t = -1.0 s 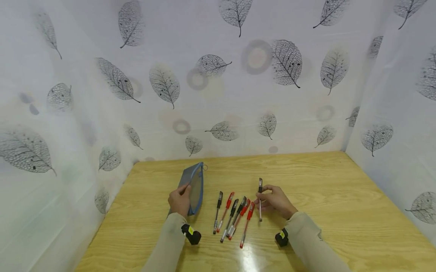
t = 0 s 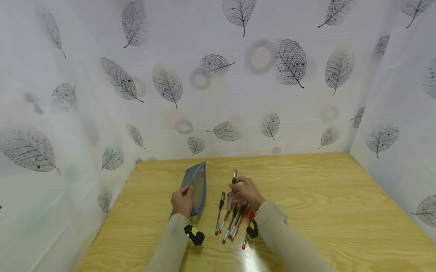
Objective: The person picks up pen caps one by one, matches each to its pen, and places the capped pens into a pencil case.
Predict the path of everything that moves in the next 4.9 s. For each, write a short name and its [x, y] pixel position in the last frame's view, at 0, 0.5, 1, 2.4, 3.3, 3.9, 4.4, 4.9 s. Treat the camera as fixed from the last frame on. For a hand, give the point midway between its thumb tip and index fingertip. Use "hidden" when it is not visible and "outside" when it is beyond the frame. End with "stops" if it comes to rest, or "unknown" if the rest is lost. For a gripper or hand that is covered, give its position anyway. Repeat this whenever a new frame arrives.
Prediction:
black capped pen: [232, 190] [218, 188] [207, 188] hidden hidden hidden hidden hidden
red capped pen: [248, 229] [248, 229] [248, 229] [248, 229] [248, 229] [248, 229] [258, 229] [257, 227]
right hand: [230, 186] [214, 184] [204, 184] [211, 186] [247, 201] [255, 209] [254, 214] [255, 215]

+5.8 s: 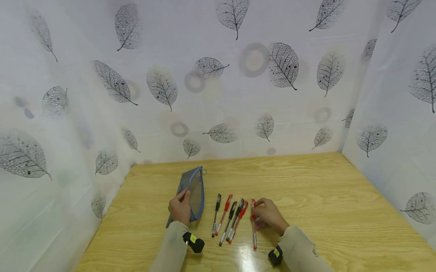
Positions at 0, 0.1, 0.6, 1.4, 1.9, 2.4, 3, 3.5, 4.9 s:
red capped pen: [254, 224] [254, 225] [245, 215] [211, 200] [201, 195] [193, 192] hidden hidden hidden
right hand: [252, 209] [252, 210] [244, 199] [211, 189] [201, 185] [197, 187] [205, 189] [216, 191] [245, 206]

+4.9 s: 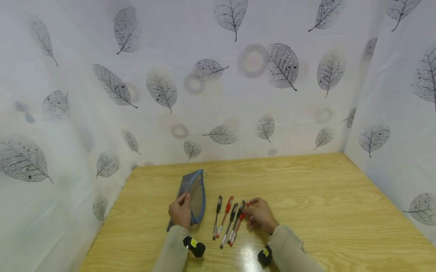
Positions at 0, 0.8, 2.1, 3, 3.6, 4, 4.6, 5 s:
red capped pen: [239, 224] [247, 226] [246, 225] [250, 226] [244, 217] [229, 207] [209, 199] [200, 200]
right hand: [245, 208] [244, 212] [245, 211] [246, 209] [241, 201] [226, 194] [209, 188] [200, 191]

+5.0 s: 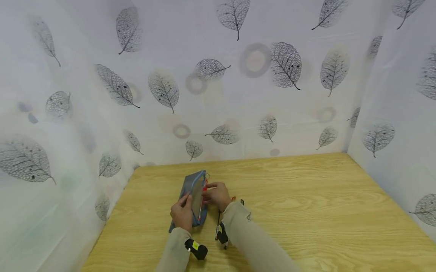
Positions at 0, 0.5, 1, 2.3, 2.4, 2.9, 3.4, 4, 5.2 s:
red capped pen: [202, 200] [194, 196] hidden hidden hidden hidden hidden hidden hidden
right hand: [202, 191] [201, 192] [208, 190] [242, 207] [242, 208] stops

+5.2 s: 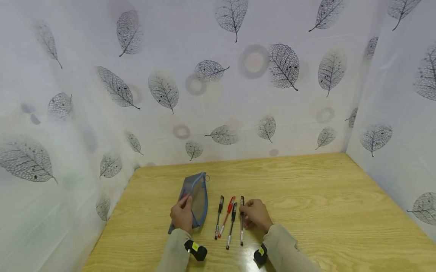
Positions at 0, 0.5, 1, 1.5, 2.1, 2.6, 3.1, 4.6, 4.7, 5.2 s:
black capped pen: [242, 221] [243, 220] [240, 218] [228, 208] [206, 201] [198, 199] hidden hidden hidden hidden
right hand: [241, 210] [242, 208] [241, 203] [230, 194] [208, 190] [201, 194] [200, 196] [233, 200] [235, 202] [240, 208]

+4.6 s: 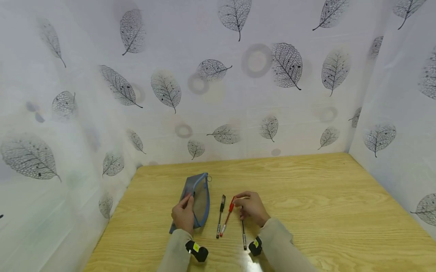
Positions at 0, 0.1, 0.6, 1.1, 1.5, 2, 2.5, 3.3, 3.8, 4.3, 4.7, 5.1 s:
black capped pen: [243, 227] [243, 227] [243, 227] [245, 225] [247, 225] [243, 222] [244, 219] [233, 215] [219, 207] [205, 198] [200, 200] [193, 195]
right hand: [235, 200] [236, 201] [241, 207] [241, 212] [242, 212] [241, 209] [243, 204] [233, 201] [220, 194] [207, 188] [203, 191] [202, 193]

